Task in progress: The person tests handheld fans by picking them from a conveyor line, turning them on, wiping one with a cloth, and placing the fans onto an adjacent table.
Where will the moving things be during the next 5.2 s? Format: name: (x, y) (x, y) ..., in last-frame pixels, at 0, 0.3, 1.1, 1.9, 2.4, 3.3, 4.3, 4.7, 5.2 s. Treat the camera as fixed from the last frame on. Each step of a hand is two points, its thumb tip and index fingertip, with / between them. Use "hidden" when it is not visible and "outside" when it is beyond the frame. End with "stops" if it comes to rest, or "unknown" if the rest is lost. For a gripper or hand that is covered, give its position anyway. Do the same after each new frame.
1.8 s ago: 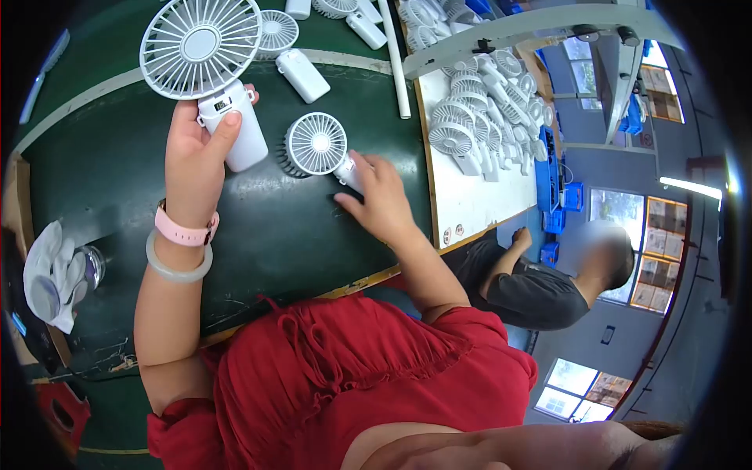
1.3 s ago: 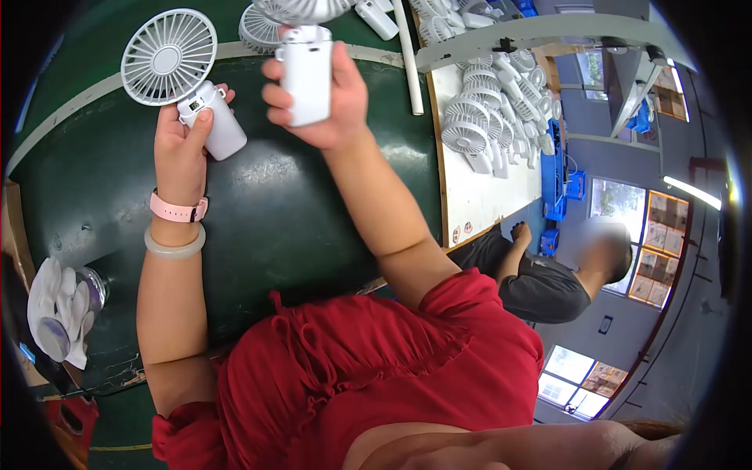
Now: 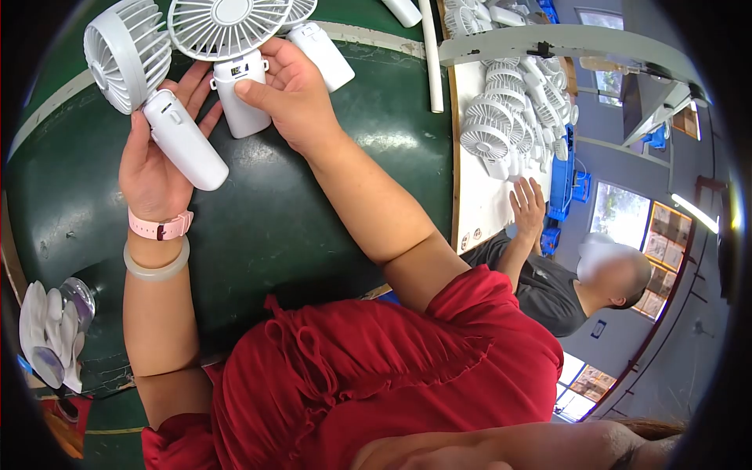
white handheld fan: (153, 100) (159, 94) (159, 76) (156, 40) (166, 57) (347, 34) (474, 166) (481, 116) (495, 92)
white handheld fan: (235, 49) (248, 45) (204, 53) (209, 3) (216, 18) (389, 36) (492, 161) (497, 112) (510, 87)
white handheld fan: (311, 42) (311, 42) (292, 7) outside outside (463, 84) (508, 159) (513, 113) (525, 89)
left hand: (125, 111)/(170, 75) (132, 113)/(185, 71) (141, 98)/(187, 60) (143, 55)/(222, 12) (173, 65)/(208, 23) (198, 48)/(238, 26) (229, 63)/(239, 46) (232, 65)/(241, 51) (225, 42)/(224, 11)
right hand: (238, 87)/(246, 43) (243, 83)/(246, 44) (293, 57)/(318, 19) (290, 18)/(280, 5) (270, 39)/(272, 7) (444, 115)/(352, 37) (467, 196)/(500, 176) (480, 141)/(509, 128) (494, 117)/(527, 111)

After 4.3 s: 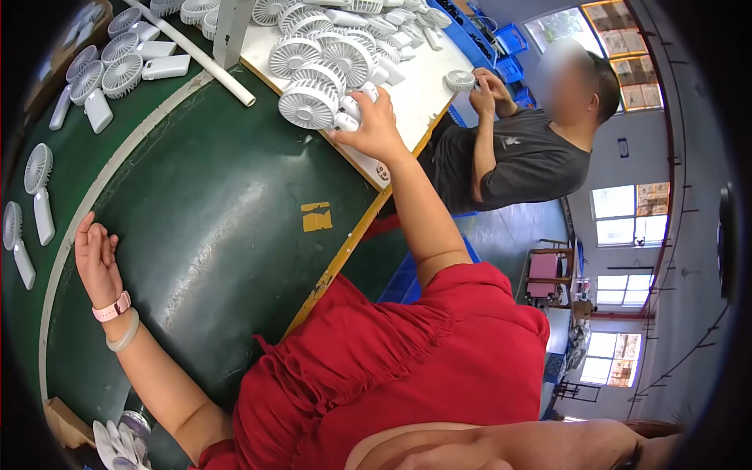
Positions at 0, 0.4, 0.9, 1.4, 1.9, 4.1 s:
white handheld fan: (317, 109) (296, 66) (291, 36) hidden hidden hidden
white handheld fan: (327, 90) (305, 49) (299, 21) hidden hidden hidden
white handheld fan: (333, 76) (311, 38) (305, 10) hidden hidden hidden
left hand: (94, 228)/(94, 212) (96, 229)/(95, 215) (73, 234)/(66, 212) unknown
right hand: (335, 137)/(350, 94) (314, 84)/(331, 49) (311, 54)/(335, 21) unknown

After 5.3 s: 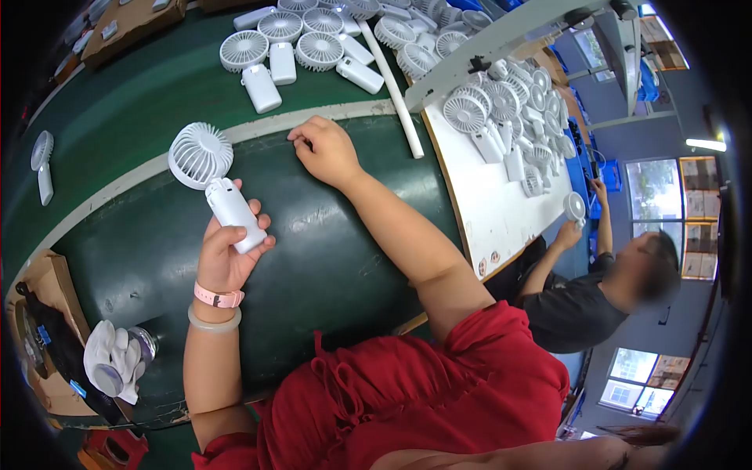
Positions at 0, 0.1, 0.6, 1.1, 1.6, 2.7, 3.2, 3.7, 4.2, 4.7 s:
white handheld fan: (215, 182) (208, 186) (189, 168) (180, 189) (176, 188) (173, 176) (179, 187) (173, 186) (164, 190) (174, 189)
white handheld fan: (250, 67) (250, 67) (227, 70) (210, 134) (218, 132) (211, 143) (215, 146) (221, 138) (222, 140) (180, 163)
left hand: (240, 223)/(242, 179) (224, 221)/(234, 184) (191, 206)/(213, 182) (215, 210)/(210, 184) (212, 211)/(203, 184) (222, 211)/(203, 187) (229, 239)/(227, 211) (222, 234)/(220, 188) (211, 232)/(208, 184) (201, 226)/(217, 188)
right hand: (300, 139)/(296, 136) (298, 143)/(293, 140) (245, 103)/(261, 70) (267, 161)/(248, 130) (287, 129)/(247, 129) (251, 164)/(245, 145) (247, 175)/(246, 140) (250, 171)/(252, 134) (252, 175)/(253, 136) (236, 190)/(224, 150)

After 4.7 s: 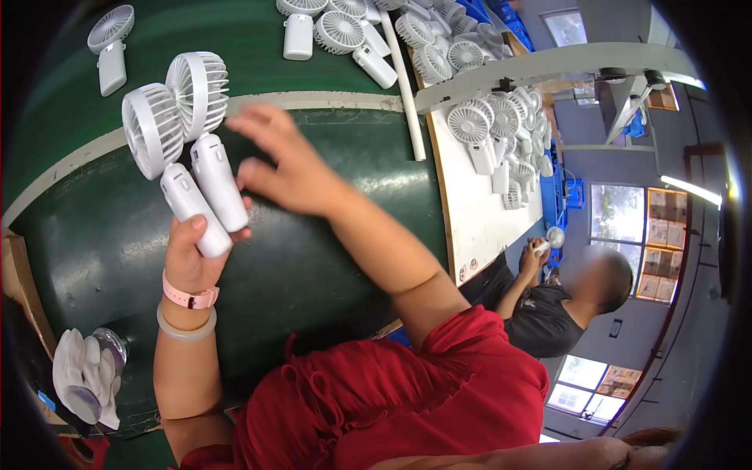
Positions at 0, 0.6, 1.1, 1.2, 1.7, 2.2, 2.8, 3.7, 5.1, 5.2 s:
white handheld fan: (170, 164) (153, 180) (161, 181) (159, 180) (165, 179) (165, 178) (169, 177) (163, 184) (150, 196) (150, 198)
white handheld fan: (206, 132) (187, 139) (201, 140) (201, 139) (209, 140) (209, 142) (212, 141) (205, 133) (197, 139) (196, 140)
white handheld fan: (300, 23) (328, 64) (285, 100) (283, 102) (273, 102) (279, 112) (279, 113) (294, 111) (307, 125) (308, 123)
left hand: (199, 216)/(215, 167) (209, 230)/(209, 165) (216, 240)/(215, 162) (215, 239)/(215, 164) (224, 235)/(217, 164) (225, 236)/(219, 164) (229, 235)/(221, 165) (236, 225)/(207, 161) (238, 234)/(209, 167) (237, 237)/(212, 168)
right hand: (240, 174)/(236, 122) (366, 76)/(316, 72) (330, 112)/(266, 111) (324, 113)/(264, 115) (315, 120)/(261, 127) (265, 154)/(267, 121) (267, 159)/(267, 123) (270, 162)/(276, 116) (275, 178)/(277, 138) (274, 179)/(278, 134)

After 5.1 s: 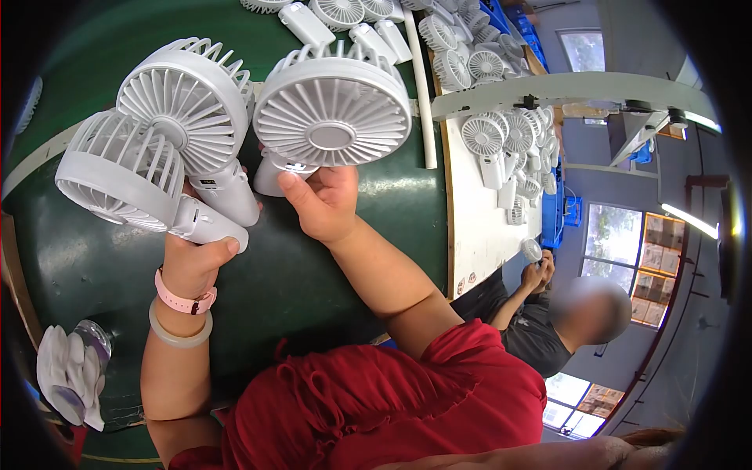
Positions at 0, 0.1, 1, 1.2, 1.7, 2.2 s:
white handheld fan: (141, 188) (141, 190) (299, 185) (310, 199) (463, 206) (490, 209)
white handheld fan: (197, 127) (196, 128) (364, 198) (374, 211) (486, 190) (499, 196)
white handheld fan: (323, 123) (325, 122) (422, 221) (430, 232) (503, 185) (510, 188)
left hand: (236, 239)/(209, 159) (236, 243)/(212, 160) (227, 217)/(218, 171) (234, 220)/(232, 176) (226, 217)/(231, 176) (224, 208)/(232, 172)
right hand: (281, 179)/(287, 134) (281, 180)/(289, 130) (446, 226)/(325, 184) (455, 234)/(333, 194) (455, 235)/(476, 212) (481, 201)/(501, 184)

